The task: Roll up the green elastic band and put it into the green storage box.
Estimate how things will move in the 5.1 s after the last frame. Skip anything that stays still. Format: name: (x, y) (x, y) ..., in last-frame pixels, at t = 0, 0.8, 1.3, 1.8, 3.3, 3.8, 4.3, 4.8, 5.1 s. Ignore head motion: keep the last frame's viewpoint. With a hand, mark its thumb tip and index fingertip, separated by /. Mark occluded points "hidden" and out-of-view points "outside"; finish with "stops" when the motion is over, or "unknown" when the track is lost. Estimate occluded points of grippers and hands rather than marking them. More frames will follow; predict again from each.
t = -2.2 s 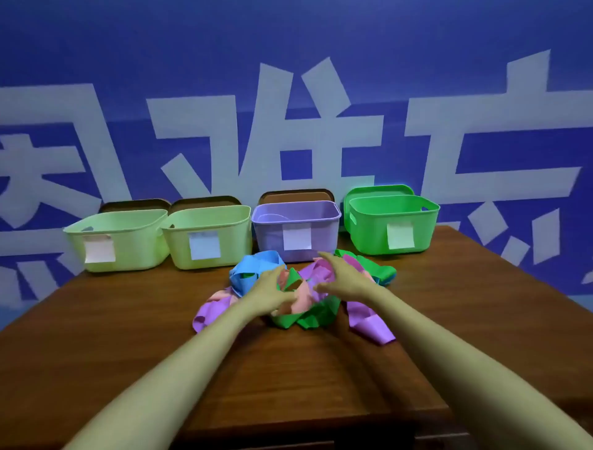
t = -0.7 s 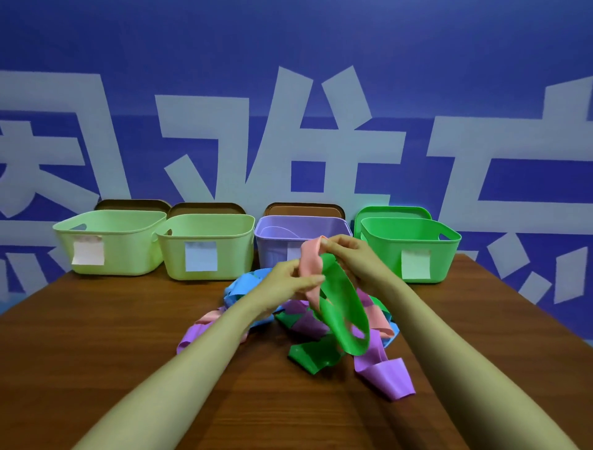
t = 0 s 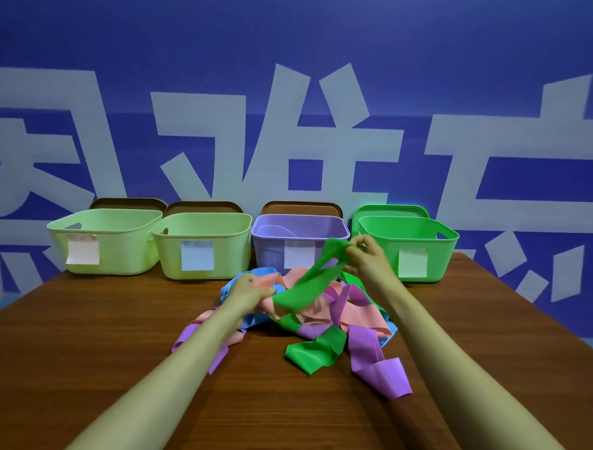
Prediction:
green elastic band: (310, 281) (328, 264) (308, 278) (326, 275) (336, 266) (348, 270) (356, 277) (324, 271) (324, 273)
pink elastic band: (283, 289) (293, 300) (276, 269) (292, 279) (308, 296) (314, 284) (280, 306) (289, 331) (289, 331)
left hand: (278, 288)/(269, 286) (285, 285)/(293, 285) (281, 267)/(281, 248) (279, 267)/(291, 266) (302, 284)/(291, 261) (300, 261)/(297, 262) (271, 256)/(269, 259) (307, 261)/(310, 256) (275, 248)/(284, 243)
right hand: (344, 251)/(347, 249) (356, 224)/(352, 224) (317, 281)/(311, 287) (333, 264)/(325, 275) (334, 241)/(324, 245) (339, 251)/(333, 259) (355, 256)/(345, 263) (321, 255)/(320, 256) (349, 241)/(349, 246)

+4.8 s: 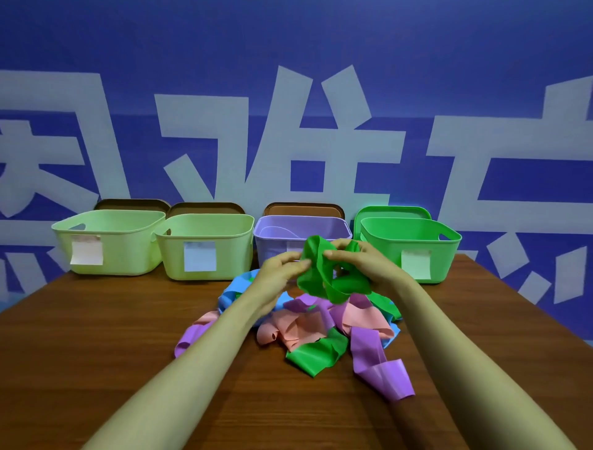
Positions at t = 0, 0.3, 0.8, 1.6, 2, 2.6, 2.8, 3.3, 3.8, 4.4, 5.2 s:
green elastic band: (326, 272) (326, 273) (345, 290) (345, 313) (325, 248) (337, 295) (323, 297) (319, 247) (321, 275) (325, 248) (323, 310)
left hand: (309, 262)/(312, 257) (277, 249)/(287, 244) (347, 290)/(350, 273) (292, 236)/(292, 237) (298, 255)/(299, 254) (320, 239)/(319, 238) (322, 239)/(323, 232) (334, 229)/(333, 221) (332, 208)/(342, 212) (319, 316)/(322, 311) (330, 280)/(338, 281)
right hand: (324, 255)/(322, 256) (351, 242)/(351, 247) (356, 209)/(334, 222) (358, 244)/(352, 244) (352, 238)/(345, 249) (340, 241)/(334, 240) (337, 235)/(334, 231) (334, 167)/(333, 172) (328, 188)/(321, 190) (344, 165)/(339, 165) (343, 203)/(343, 207)

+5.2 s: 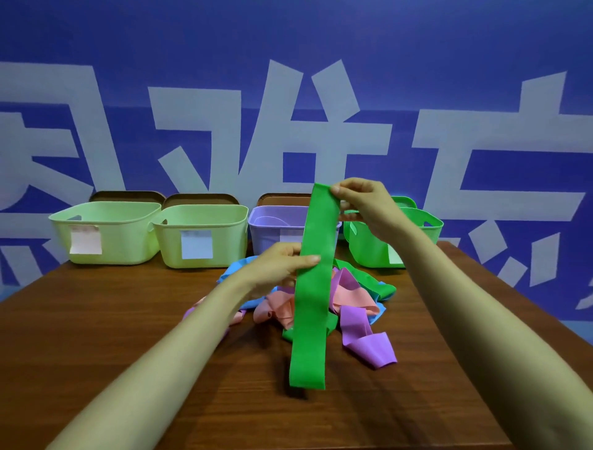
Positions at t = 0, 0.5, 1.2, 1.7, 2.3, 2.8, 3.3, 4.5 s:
green elastic band: (314, 286) (319, 275) (305, 326) (316, 270) (317, 375) (312, 374) (314, 372) (311, 359)
left hand: (320, 259)/(328, 260) (320, 275)/(329, 273) (305, 316)/(305, 323) (308, 295)/(314, 297) (312, 328)/(299, 313) (303, 290)/(303, 289) (305, 282)/(306, 281) (304, 286)/(304, 279)
right hand: (332, 189)/(332, 193) (334, 199)/(334, 202) (312, 255)/(312, 257) (336, 210)/(336, 213) (319, 292)/(319, 294) (307, 286)/(305, 288) (314, 284)/(309, 279) (312, 290)/(311, 274)

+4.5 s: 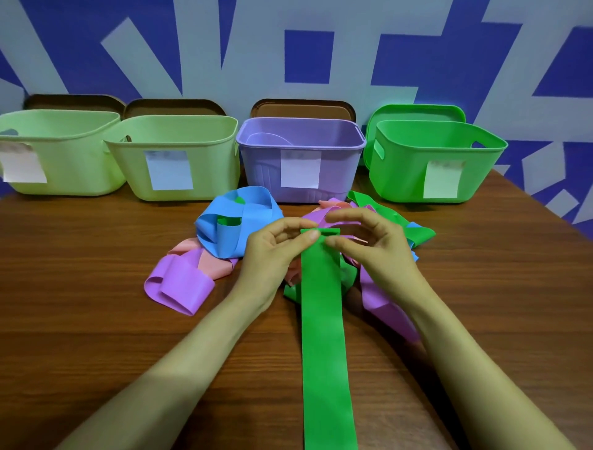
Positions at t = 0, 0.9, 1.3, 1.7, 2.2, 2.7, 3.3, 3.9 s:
green elastic band: (324, 336) (328, 338) (325, 337) (326, 339) (326, 334) (328, 322) (322, 316) (327, 307)
left hand: (316, 235)/(316, 226) (318, 244)/(312, 231) (325, 245)/(320, 236) (325, 245)/(320, 236) (319, 245)/(316, 234) (318, 235)/(315, 231) (316, 242)/(312, 230) (321, 238)/(315, 232)
right hand: (327, 241)/(327, 219) (325, 250)/(329, 231) (330, 239)/(330, 234) (327, 253)/(332, 239) (334, 229)/(330, 230) (334, 239)/(335, 227) (334, 229)/(326, 230) (333, 239)/(332, 230)

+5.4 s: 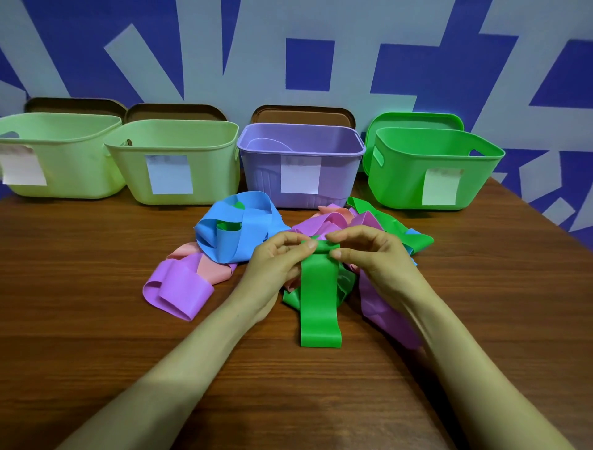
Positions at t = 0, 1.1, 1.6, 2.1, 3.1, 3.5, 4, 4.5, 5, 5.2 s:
green elastic band: (320, 293) (327, 279) (326, 275) (326, 266) (325, 259) (327, 253) (325, 249) (323, 248) (326, 250) (343, 241)
left hand: (319, 242)/(317, 240) (317, 241)/(313, 239) (321, 246)/(316, 238) (317, 255)/(312, 232) (313, 257)/(312, 243) (320, 251)/(313, 229) (320, 252)/(316, 240) (322, 261)/(313, 235) (322, 262)/(314, 245) (332, 246)/(325, 239)
right hand: (331, 258)/(330, 239) (329, 258)/(334, 239) (328, 244)/(328, 229) (333, 247)/(331, 241) (331, 243)/(328, 228) (332, 256)/(341, 205) (330, 258)/(329, 228) (332, 256)/(332, 234) (331, 262)/(336, 235) (345, 246)/(349, 211)

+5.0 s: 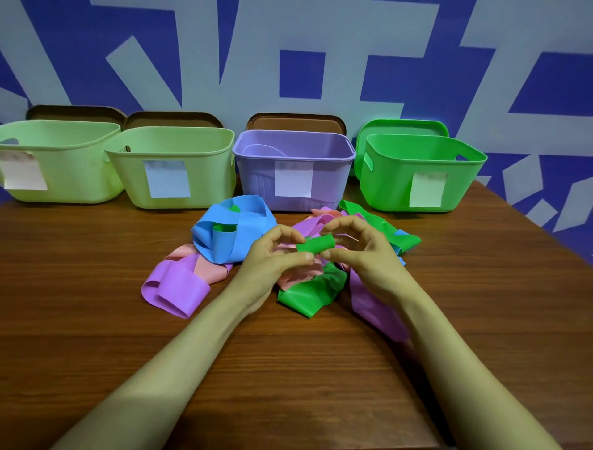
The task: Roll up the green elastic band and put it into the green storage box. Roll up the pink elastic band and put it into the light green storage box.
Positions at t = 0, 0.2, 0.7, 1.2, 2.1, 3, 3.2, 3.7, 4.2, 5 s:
green elastic band: (316, 245) (331, 236) (355, 149) (400, 67) (383, 166) (376, 172) (376, 172) hidden hidden hidden
pink elastic band: (300, 275) (300, 275) (300, 275) (300, 275) (300, 275) (300, 275) (300, 275) (300, 275) (294, 268) (294, 178)
left hand: (314, 258)/(306, 242) (322, 243)/(315, 236) (344, 172)/(345, 163) (386, 107)/(387, 104) (390, 159)/(369, 175) (391, 137)/(372, 159) (397, 93)/(403, 100) (299, 191)/(302, 182) (297, 245)/(286, 245) (258, 197)/(268, 177)
right hand: (322, 258)/(326, 233) (334, 242)/(337, 210) (351, 161)/(358, 145) (397, 89)/(399, 84) (378, 184)/(382, 179) (399, 145)/(397, 155) (408, 100)/(404, 108) (341, 184)/(336, 169) (312, 267)/(315, 259) (347, 161)/(334, 157)

